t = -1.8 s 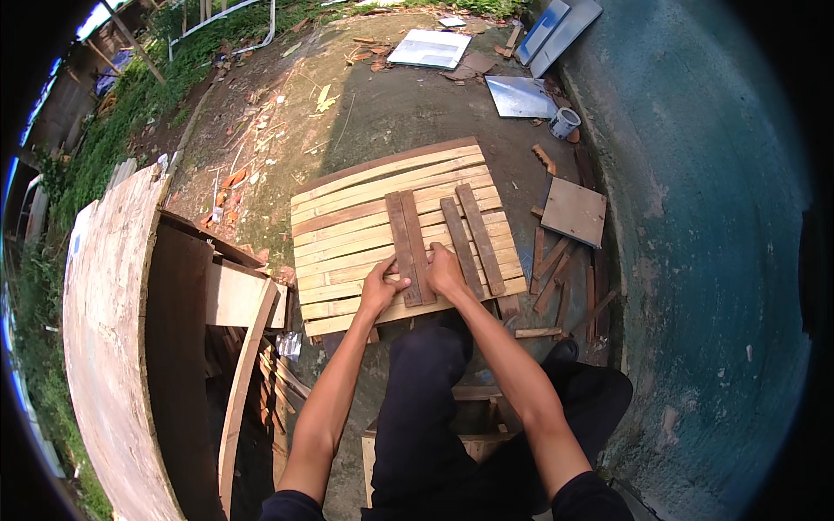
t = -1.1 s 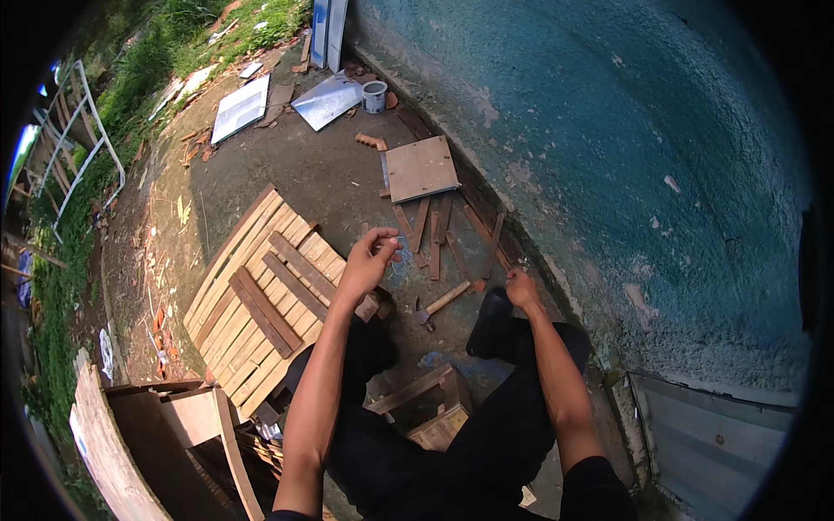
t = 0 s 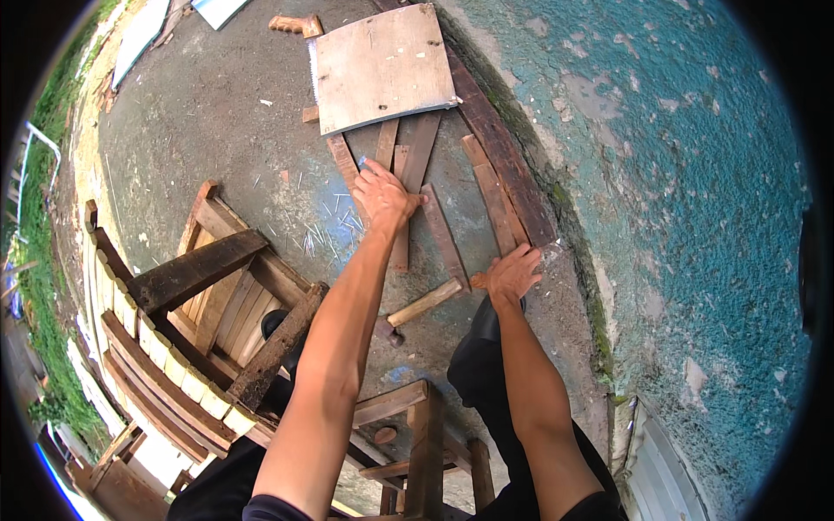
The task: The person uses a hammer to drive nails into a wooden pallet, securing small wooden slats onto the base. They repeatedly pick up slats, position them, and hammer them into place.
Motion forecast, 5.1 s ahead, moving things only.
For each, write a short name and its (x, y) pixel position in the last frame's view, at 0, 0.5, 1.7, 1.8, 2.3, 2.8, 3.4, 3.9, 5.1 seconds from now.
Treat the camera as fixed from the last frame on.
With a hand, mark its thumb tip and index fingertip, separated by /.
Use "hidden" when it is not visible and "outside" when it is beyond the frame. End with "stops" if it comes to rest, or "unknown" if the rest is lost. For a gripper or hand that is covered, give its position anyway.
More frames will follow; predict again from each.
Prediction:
short dark wooden slat: (401, 215) (413, 195) (137, 498) (133, 479) (145, 445) (167, 449) (164, 466) stops
narrow brown wooden slat: (386, 150) (405, 178) (139, 491) (138, 474) (146, 478) (146, 478) (143, 421) (152, 402) (149, 423)
long reddish wooden slat: (495, 193) (486, 192) (127, 419) (143, 401) (150, 408) stops
wide brown wooden slat: (495, 211) (479, 214) (157, 375) (168, 356) (184, 364) (221, 410) (312, 463) (218, 492) (204, 282)
left hand: (424, 200)/(367, 163) (430, 224)/(415, 224) (172, 468)/(164, 443) (167, 445)/(160, 431) (174, 421)/(188, 407) (191, 430)/(188, 417) (205, 395)/(187, 383) (206, 394)/(190, 381) (258, 420)/(187, 393)
right hand: (499, 261)/(521, 249) (491, 263)/(508, 253) (198, 445)/(196, 404) (203, 423)/(201, 379) (211, 431)/(228, 397) (247, 458)/(241, 420) (337, 514)/(327, 479) outside (236, 362)/(234, 309)

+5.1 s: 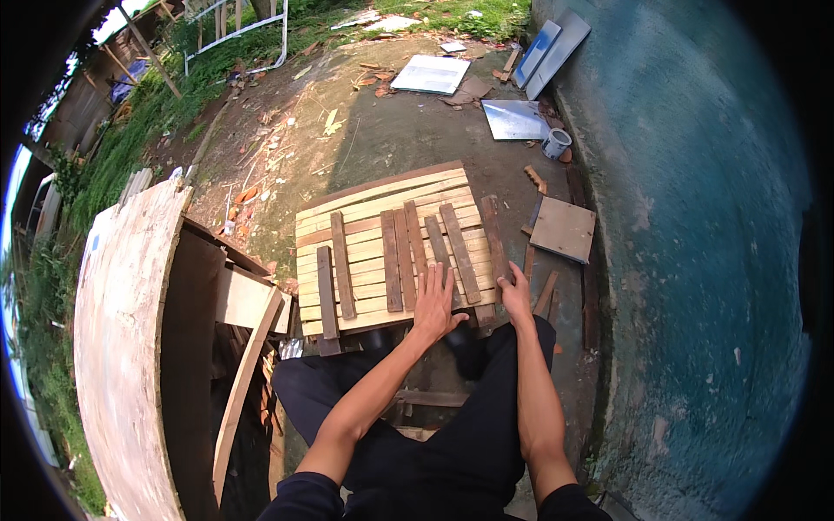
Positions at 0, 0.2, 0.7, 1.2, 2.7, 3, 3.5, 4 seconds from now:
brown wooden slat: (460, 253) (460, 253) (460, 253) (454, 254) (440, 247) stops
short dark wooden slat: (326, 292) (326, 292) (326, 292) (326, 292) (323, 288) (369, 262) (377, 263) (378, 262)
wide brown wooden slat: (495, 245) (481, 254) (473, 248) (469, 252) (435, 250) (449, 246) (453, 242) (467, 242)
left hand: (465, 314)/(447, 271) (463, 311)/(444, 268) (461, 302)/(445, 259) (452, 304)/(442, 260) (334, 305)/(327, 310) (384, 288)/(363, 284) (400, 285)/(373, 285) (401, 286)/(373, 278)
right hand: (499, 277)/(508, 262) (493, 283)/(496, 269) (472, 271)/(482, 262) (460, 284)/(481, 265) (445, 272)/(453, 264) (455, 267)/(459, 261) (460, 264)/(462, 258) (472, 256)/(473, 255)

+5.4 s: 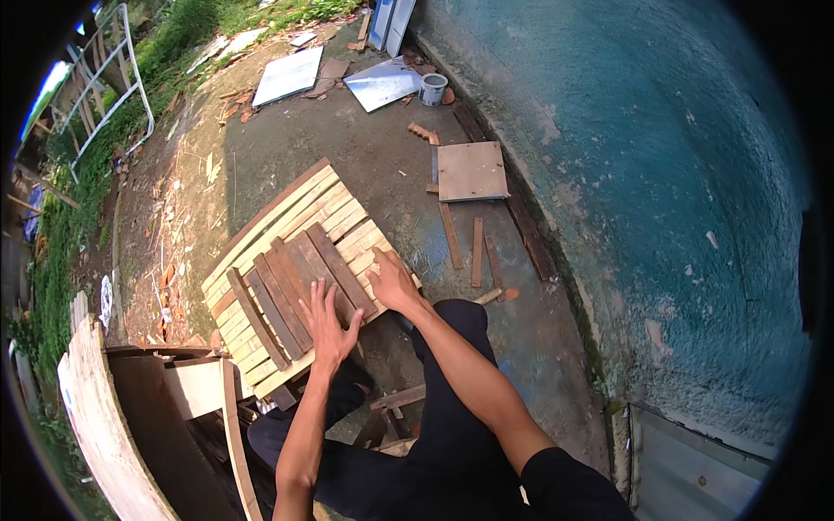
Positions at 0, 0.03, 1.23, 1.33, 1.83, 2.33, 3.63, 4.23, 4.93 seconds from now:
long weathered wooden slat: (431, 189) (431, 189) (445, 211) (446, 212) (458, 221) (452, 197) (266, 301) (278, 298) (273, 297)
thin brown wooden slat: (450, 236) (450, 236) (450, 236) (450, 236) (449, 236) (456, 265) (241, 347) stops
dark brown wooden slat: (493, 260) (493, 260) (493, 260) (492, 260) (494, 263) (521, 276) (361, 263) stops
light brown wooden slat: (477, 253) (477, 253) (482, 252) (481, 252) (482, 252) (521, 253) (372, 216) (391, 248) (383, 249)
left hand: (360, 311)/(333, 284) (371, 304)/(349, 279) (436, 211)/(434, 206) (447, 221)/(437, 218) (461, 242)/(451, 241) (457, 231)/(453, 241) (274, 324)/(283, 320) (287, 326)/(282, 327) (294, 331)/(274, 327)
right hand: (370, 272)/(377, 248) (384, 262)/(390, 241) (477, 266)/(502, 266) (477, 267)/(501, 267) (478, 268)/(502, 269) (520, 248)/(518, 266) (367, 238)/(377, 228) (393, 250)/(398, 242) (399, 259)/(388, 242)

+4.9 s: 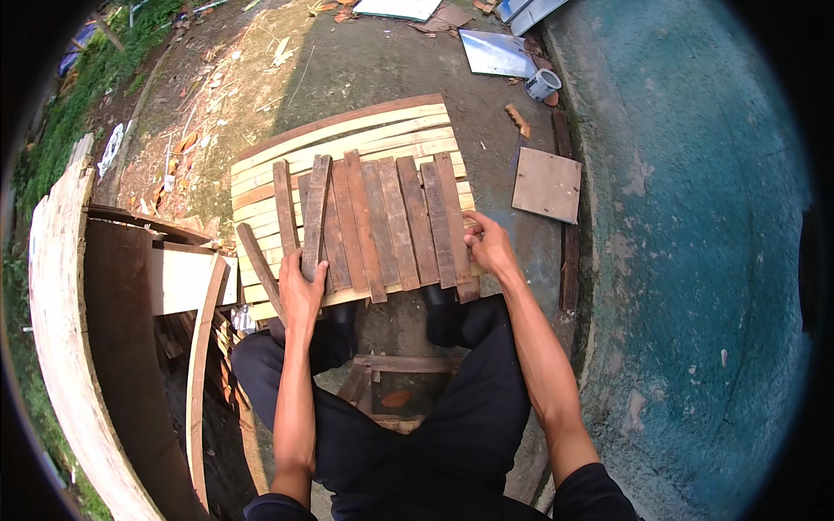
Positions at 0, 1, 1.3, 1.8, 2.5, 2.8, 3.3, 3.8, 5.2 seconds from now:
gray-brown wooden slat: (382, 225) (381, 225) (377, 225) (368, 243) stops
left hand: (323, 264)/(301, 251) (372, 185)/(374, 153) (369, 182)/(366, 153) (446, 145)/(447, 141) (444, 154)/(442, 147) (438, 153)/(436, 146) (439, 156)/(437, 148) (406, 160)/(405, 150) (394, 168)/(402, 150)
right hand: (466, 237)/(463, 214) (397, 299)/(394, 295) (379, 298)/(376, 299) (467, 268)/(465, 274) (459, 293)/(464, 283) (465, 290)/(473, 276) (468, 290)/(471, 273) (451, 296)/(455, 284) (457, 261)/(476, 244)

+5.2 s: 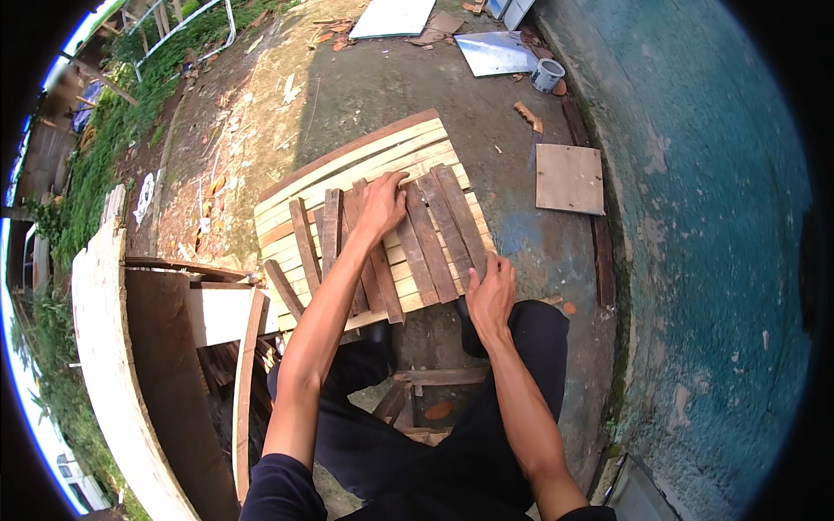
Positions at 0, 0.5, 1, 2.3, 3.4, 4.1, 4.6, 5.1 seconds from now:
wide brown wooden slat: (430, 244) (430, 244) (430, 244) (428, 243) (476, 220) (479, 222) (479, 201) (407, 251)
left hand: (401, 190)/(406, 172) (394, 190)/(397, 177) (441, 176)/(431, 168) (402, 194)/(403, 181) (450, 159)/(443, 158) (442, 164)/(446, 160) (445, 142)/(431, 145) (381, 202)/(377, 190)
right hand: (474, 273)/(491, 253) (474, 270)/(490, 253) (492, 271)/(499, 264) (454, 299)/(451, 301) (503, 292)/(499, 280) (496, 290)/(495, 283) (519, 268)/(516, 273) (426, 312)/(439, 290)

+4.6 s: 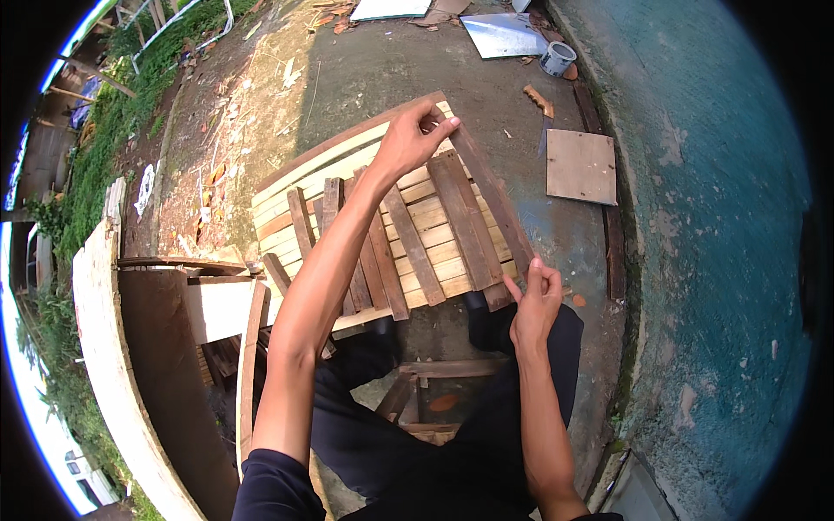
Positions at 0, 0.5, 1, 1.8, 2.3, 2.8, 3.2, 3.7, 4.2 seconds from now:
wide brown wooden slat: (491, 193) (413, 244) (413, 242) (415, 245) (420, 237) (470, 200) (486, 209) (476, 216) (473, 217)
left hand: (453, 127)/(438, 131) (384, 191)/(380, 177) (379, 188)/(375, 176) (382, 189)/(379, 178) (390, 188)/(384, 169) (436, 131)/(432, 122) (466, 144)/(458, 140) (454, 150)/(445, 145) (449, 152)/(443, 144)
right hand: (532, 264)/(528, 269) (432, 308)/(446, 284) (423, 326)/(441, 297) (429, 323)/(453, 296) (445, 301)/(453, 295) (492, 278)/(506, 269) (508, 273)/(514, 269) (504, 292)/(512, 275) (501, 295)/(507, 279)

